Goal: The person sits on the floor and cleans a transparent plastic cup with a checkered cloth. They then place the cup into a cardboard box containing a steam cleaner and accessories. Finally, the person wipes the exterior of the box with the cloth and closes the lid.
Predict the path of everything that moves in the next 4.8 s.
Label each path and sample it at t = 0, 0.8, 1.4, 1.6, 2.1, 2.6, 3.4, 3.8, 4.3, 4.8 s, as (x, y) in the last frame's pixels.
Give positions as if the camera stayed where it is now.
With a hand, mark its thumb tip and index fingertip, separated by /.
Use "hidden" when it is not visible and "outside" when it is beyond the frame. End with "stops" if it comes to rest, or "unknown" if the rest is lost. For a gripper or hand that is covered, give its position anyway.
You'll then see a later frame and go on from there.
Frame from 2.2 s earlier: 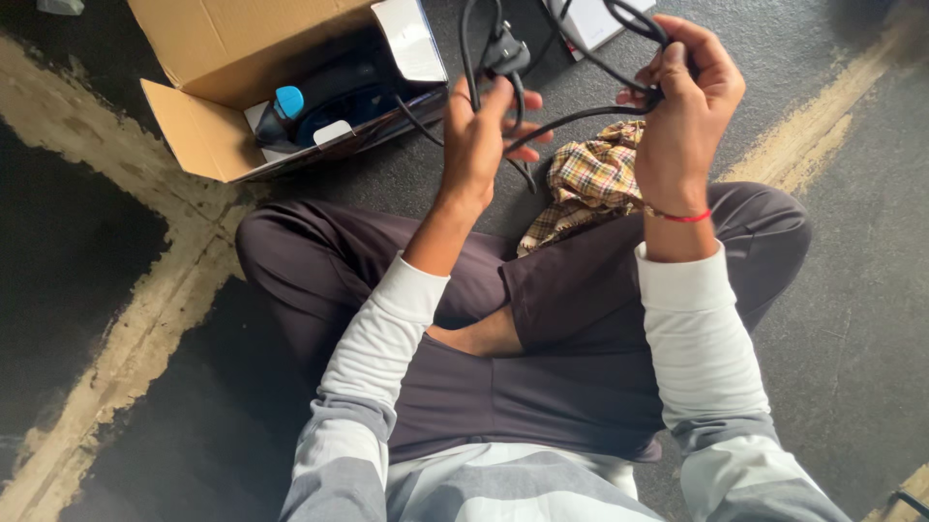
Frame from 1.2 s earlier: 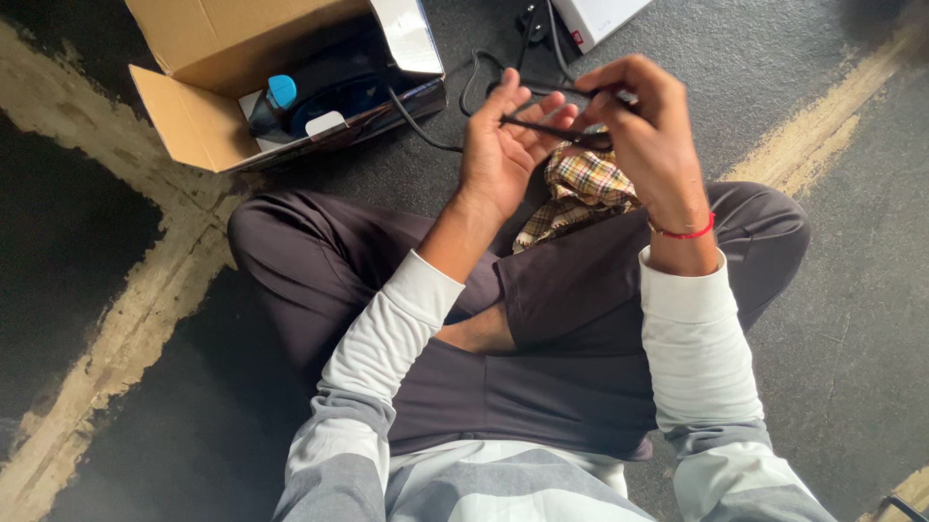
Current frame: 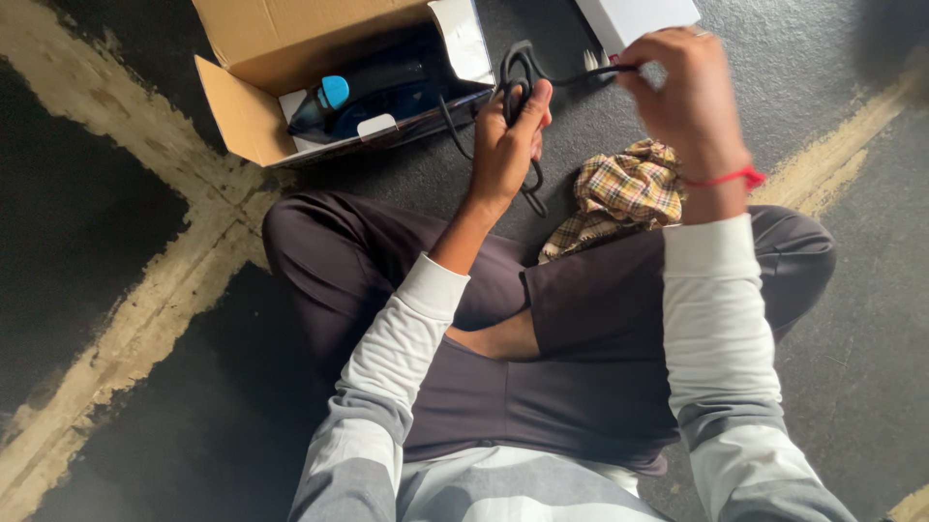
black power cord with plug: (523, 90) (553, 119) (536, 95) (511, 84) (525, 106) (525, 104) (650, 74) (648, 78) (683, 74) (572, 99)
left hand: (540, 87)/(541, 127) (545, 90)/(587, 96) (566, 99)/(587, 98) (516, 71)/(543, 61) (562, 92)/(571, 93) (525, 91)/(548, 46) (548, 91)/(547, 41) (580, 108)/(581, 77) (556, 193)/(559, 182) (531, 93)/(507, 61)
right hand: (623, 78)/(626, 69) (566, 112)/(565, 101) (574, 103)/(566, 53) (572, 86)/(547, 64) (559, 90)/(571, 107) (532, 146)/(529, 89) (618, 72)/(650, 54) (640, 53)/(664, 31) (710, 27)/(733, 26) (555, 140)/(549, 104)

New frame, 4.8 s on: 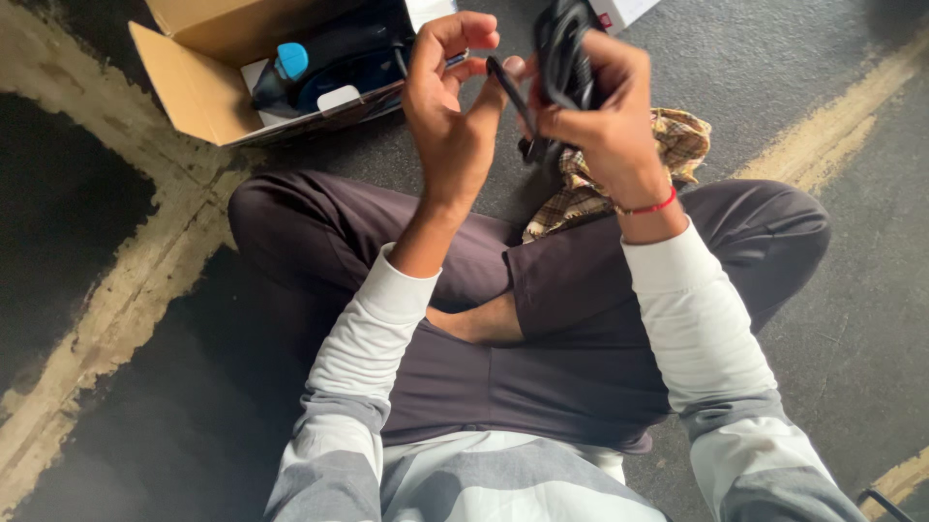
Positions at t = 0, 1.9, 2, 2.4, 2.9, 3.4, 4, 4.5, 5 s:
black power cord with plug: (560, 73) outside outside (58, 179) (181, 134) (205, 125) (208, 120) (189, 122) (183, 129)
left hand: (517, 65)/(490, 28) (189, 35)/(212, 36) (189, 40)/(209, 35) (167, 12)/(209, 42) (242, 18)/(247, 53) (255, 11)/(262, 53) (285, 45)/(262, 38) (275, 38)/(268, 43) (224, 41)/(238, 32)
right hand: (542, 117)/(536, 78) (274, 95)/(241, 40) (266, 103)/(229, 40) (318, 107)/(288, 30) (348, 89)/(351, 59) (363, 86)/(367, 51) (362, 71)/(349, 51) (337, 84)/(302, 69) (364, 65)/(347, 69)

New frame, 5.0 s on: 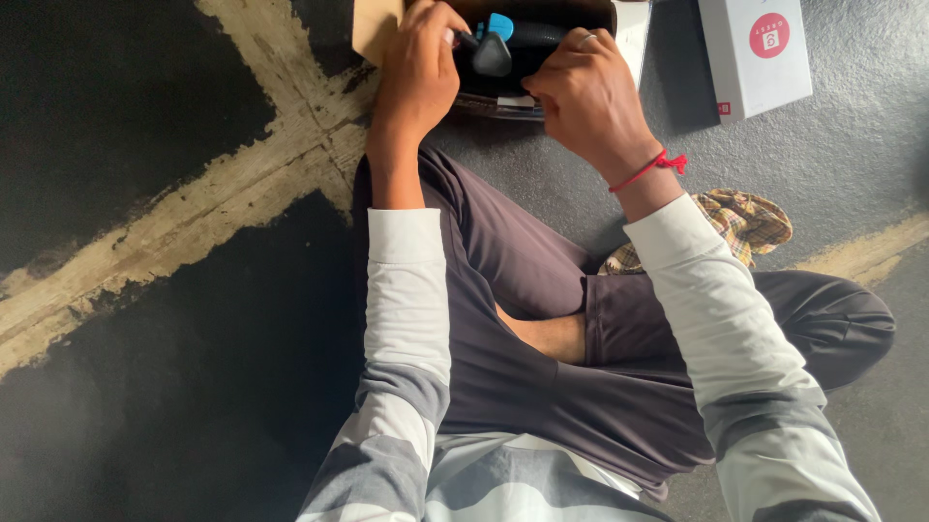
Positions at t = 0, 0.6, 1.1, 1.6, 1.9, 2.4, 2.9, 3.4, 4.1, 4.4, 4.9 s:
black power cord with plug: (491, 65) (485, 70) (487, 71) (487, 69) (587, 114) stops
open cardboard box: (508, 52) (508, 52) (508, 52) (508, 52) (508, 52) (537, 34) (514, 46) (652, 83) (654, 58) (694, 60) (650, 82)
left hand: (446, 27)/(460, 26) (437, 23)/outside (475, 10)/outside (441, 12)/outside (553, 17)/(546, 11) (559, 2)/outside (387, 27)/outside (545, 79)/(547, 27) (548, 49)/(548, 12) (649, 6)/outside outside
right hand: (546, 89)/(531, 87) (539, 85)/(527, 79) (551, 79)/(528, 76) (614, 90)/(603, 86) (687, 111)/(690, 96) (626, 82)/(662, 50) (624, 99)/(649, 17) (730, 183)/(766, 111) (721, 148)/(759, 113) outside outside

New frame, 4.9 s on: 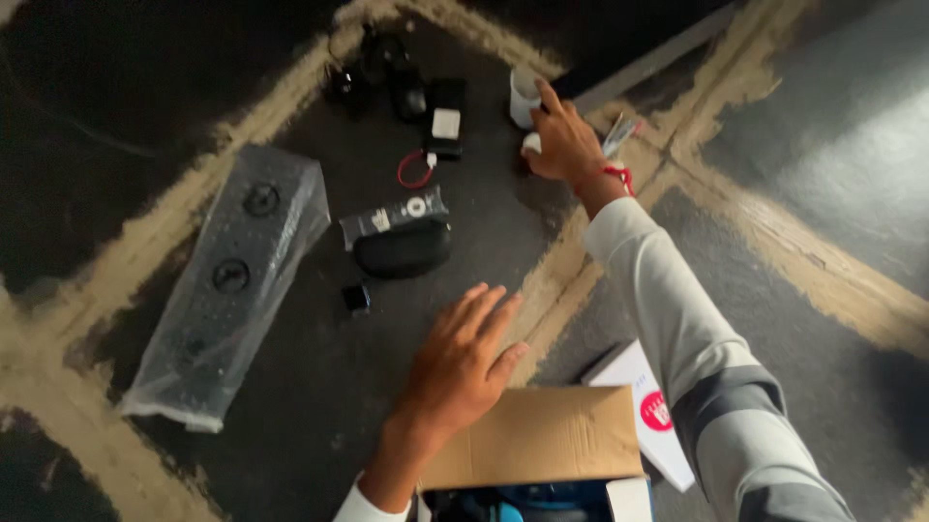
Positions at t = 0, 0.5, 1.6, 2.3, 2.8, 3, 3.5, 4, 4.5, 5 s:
transparent plastic cup: (525, 99) (589, 351) outside outside hidden hidden hidden outside outside outside
left hand: (523, 347)/(515, 296) outside/(443, 507) outside outside outside outside outside outside outside outside
right hand: (530, 157)/(535, 119) (635, 378)/(649, 381) outside outside outside outside outside outside outside outside

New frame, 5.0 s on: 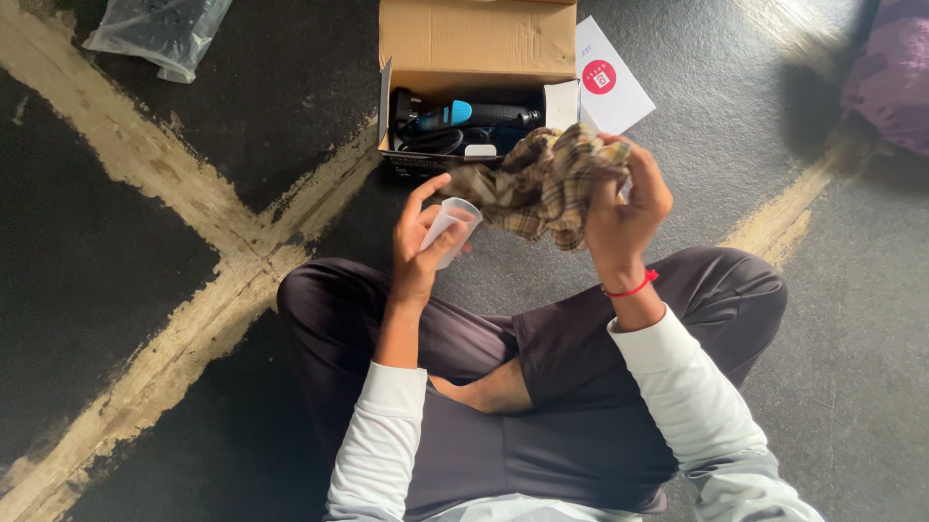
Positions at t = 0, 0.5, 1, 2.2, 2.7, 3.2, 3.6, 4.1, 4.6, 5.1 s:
transparent plastic cup: (451, 232) (462, 249) (466, 231) (466, 169) (471, 174) (467, 177) (474, 174) (477, 185) (477, 186) (477, 179)
checkered cloth: (549, 184) (497, 256) (502, 237) (511, 207) (519, 194) (520, 190) (498, 202) (520, 202) (529, 209) (516, 204)
left hand: (462, 226)/(448, 178) (476, 246)/(476, 220) (483, 228)/(479, 199) (429, 166)/(438, 139) (442, 184)/(443, 140) (441, 185)/(445, 142) (463, 191)/(463, 148) (454, 194)/(460, 154) (448, 194)/(454, 162) (458, 193)/(456, 160)
right hand: (609, 161)/(608, 144) (505, 243)/(479, 227) (493, 217)/(496, 203) (531, 206)/(526, 172) (543, 201)/(536, 153) (547, 195)/(540, 159) (495, 235)/(489, 196) (540, 186)/(543, 174) (558, 194)/(560, 181) (530, 184)/(528, 160)

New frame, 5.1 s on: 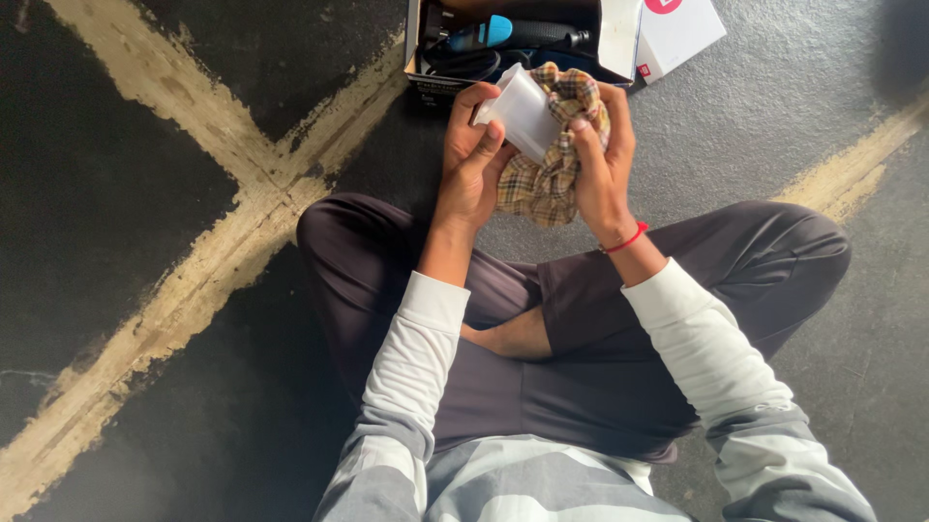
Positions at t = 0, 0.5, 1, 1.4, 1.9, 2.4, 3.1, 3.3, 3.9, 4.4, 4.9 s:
transparent plastic cup: (518, 113) (516, 115) (511, 116) (487, 120) (498, 108) (528, 127) (489, 97) (529, 104) (527, 108) (525, 125) (516, 141)
checkered cloth: (559, 145) (552, 146) (528, 197) (563, 154) (528, 99) (592, 119) (525, 135) (560, 117) (564, 120) (577, 123) (555, 114)
left hand: (497, 128)/(495, 90) (492, 127)/(491, 92) (508, 144)/(496, 76) (504, 122)/(487, 82) (500, 122)/(511, 73) (544, 143)/(532, 96) (479, 111)/(493, 66) (542, 141)/(522, 78) (545, 147)/(528, 82) (554, 156)/(531, 86) (550, 157)/(522, 95)
right hand: (578, 122)/(578, 93) (521, 168)/(561, 88) (541, 135)/(526, 124) (607, 93)/(606, 80) (524, 140)/(523, 78) (624, 100)/(628, 56) (551, 159)/(531, 97) (578, 143)/(571, 82) (567, 135)/(570, 85) (594, 124)/(592, 85) (569, 138)/(561, 97)

